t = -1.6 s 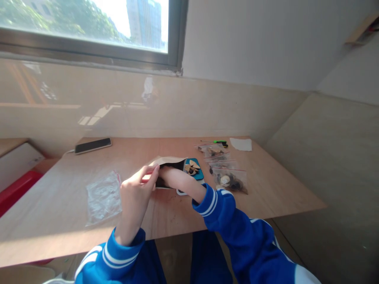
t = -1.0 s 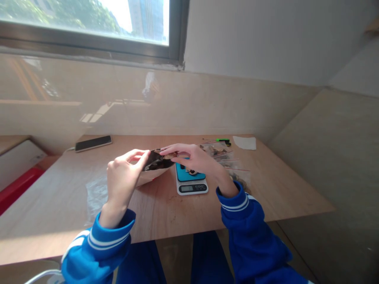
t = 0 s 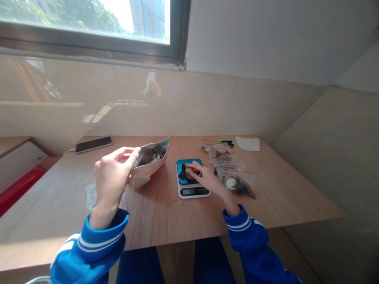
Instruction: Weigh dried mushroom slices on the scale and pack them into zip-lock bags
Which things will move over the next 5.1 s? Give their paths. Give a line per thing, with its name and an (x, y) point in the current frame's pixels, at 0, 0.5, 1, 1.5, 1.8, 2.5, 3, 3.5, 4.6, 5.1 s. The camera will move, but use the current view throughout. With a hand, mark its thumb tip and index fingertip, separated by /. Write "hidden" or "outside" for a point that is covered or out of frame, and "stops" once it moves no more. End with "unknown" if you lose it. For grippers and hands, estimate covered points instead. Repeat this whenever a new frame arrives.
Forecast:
brown paper pouch with red label: (149, 163) (147, 162) (146, 162) (147, 162) (145, 162) (146, 162) (144, 161) (138, 159) (141, 160) (141, 160)
clear zip-lock bag: hidden hidden hidden hidden hidden hidden hidden hidden (115, 194) (164, 208)
pale mushroom slice: hidden (223, 187) (223, 191) (204, 172) (228, 195) stops
left hand: (140, 151)/(138, 153) (135, 151)/(133, 151) (134, 150)/(130, 150) (136, 152)/(132, 150) (136, 150)/(131, 150) (137, 151)/(132, 150) (136, 149)/(131, 148) (125, 140)/(121, 142) (112, 193)/(112, 186) (144, 208)/(139, 196)
right hand: (190, 172)/(184, 165) (223, 188)/(221, 179) (224, 195)/(222, 186) (203, 175)/(205, 170) (231, 195)/(227, 187) (229, 210)/(230, 207) (204, 173)/(204, 171) (236, 193)/(228, 191) (237, 229)/(228, 225) (188, 203)/(181, 196)

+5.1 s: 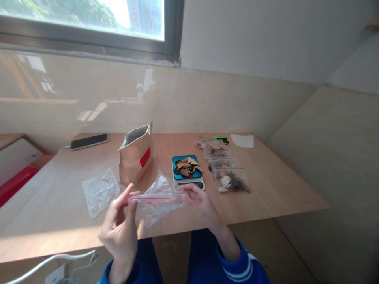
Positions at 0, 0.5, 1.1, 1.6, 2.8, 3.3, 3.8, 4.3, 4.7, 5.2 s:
clear zip-lock bag: (158, 200) (152, 198) (157, 196) (166, 186) (159, 182) (161, 182) (165, 190) (182, 184) (176, 189) (182, 189)
pile of dried mushroom slices: (187, 166) (185, 166) (185, 164) (178, 167) (159, 177) (161, 171) (168, 187) (180, 190) (176, 193) (182, 197)
left hand: (139, 200)/(133, 189) (139, 191)/(142, 194) (152, 179)/(153, 184) (162, 174)/(161, 176) (146, 180)/(147, 174) (147, 178)/(148, 175) unknown
right hand: (181, 195)/(175, 189) (185, 170)/(187, 159) (191, 164)/(189, 160) (176, 166)/(171, 161) (182, 164)/(178, 162) (162, 169)/(158, 155) (173, 166)/(167, 164) (203, 163)/(202, 165) (202, 169)/(198, 170) (209, 169)/(202, 168)

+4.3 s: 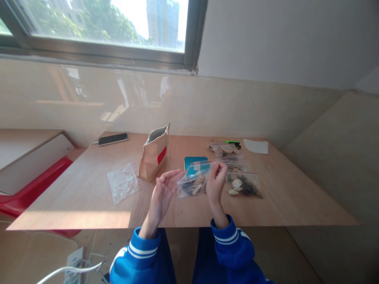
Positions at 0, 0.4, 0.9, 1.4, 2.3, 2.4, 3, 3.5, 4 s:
clear zip-lock bag: (194, 181) (190, 183) (195, 184) (195, 189) (202, 190) (202, 189) (198, 190) (200, 195) (200, 195)
pile of dried mushroom slices: (193, 186) (190, 187) (195, 190) (194, 192) (201, 193) (201, 192) (198, 195) (199, 200) (199, 202)
left hand: (163, 177)/(176, 171) (173, 180)/(171, 182) (173, 179)/(172, 174) (168, 179)/(167, 180) (171, 182)/(169, 178) (171, 179)/(168, 176) (178, 181)/(177, 181) (176, 181)/(174, 184) (180, 181)/(181, 179)
right hand: (216, 163)/(214, 165) (215, 168)/(211, 169) (222, 168)/(214, 167) (225, 185)/(217, 186) (237, 180)/(233, 181) (237, 179)/(233, 180) (220, 178)/(214, 179) (226, 184)/(219, 187) (224, 180)/(215, 178)

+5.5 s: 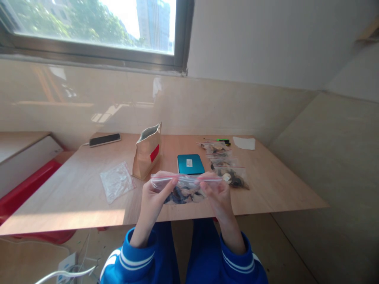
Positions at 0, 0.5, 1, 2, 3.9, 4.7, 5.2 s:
brown paper pouch with red label: (147, 152) (147, 152) (147, 152) (147, 152) (160, 158) (163, 170) (164, 164)
clear zip-lock bag: (188, 190) (187, 190) (186, 192) (187, 190) (230, 175) stops
pile of dried mushroom slices: (187, 195) (186, 194) (185, 198) (186, 195) (230, 178) stops
left hand: (177, 179)/(179, 180) (175, 180)/(177, 183) (182, 185)/(182, 187) (187, 185)/(187, 185) (155, 160)/(157, 151) (165, 176)/(169, 163) (160, 153)/(166, 149)
right hand: (200, 182)/(198, 181) (199, 181)/(197, 181) (191, 186)/(189, 187) (191, 182)/(191, 184) (167, 174)/(158, 172) unknown

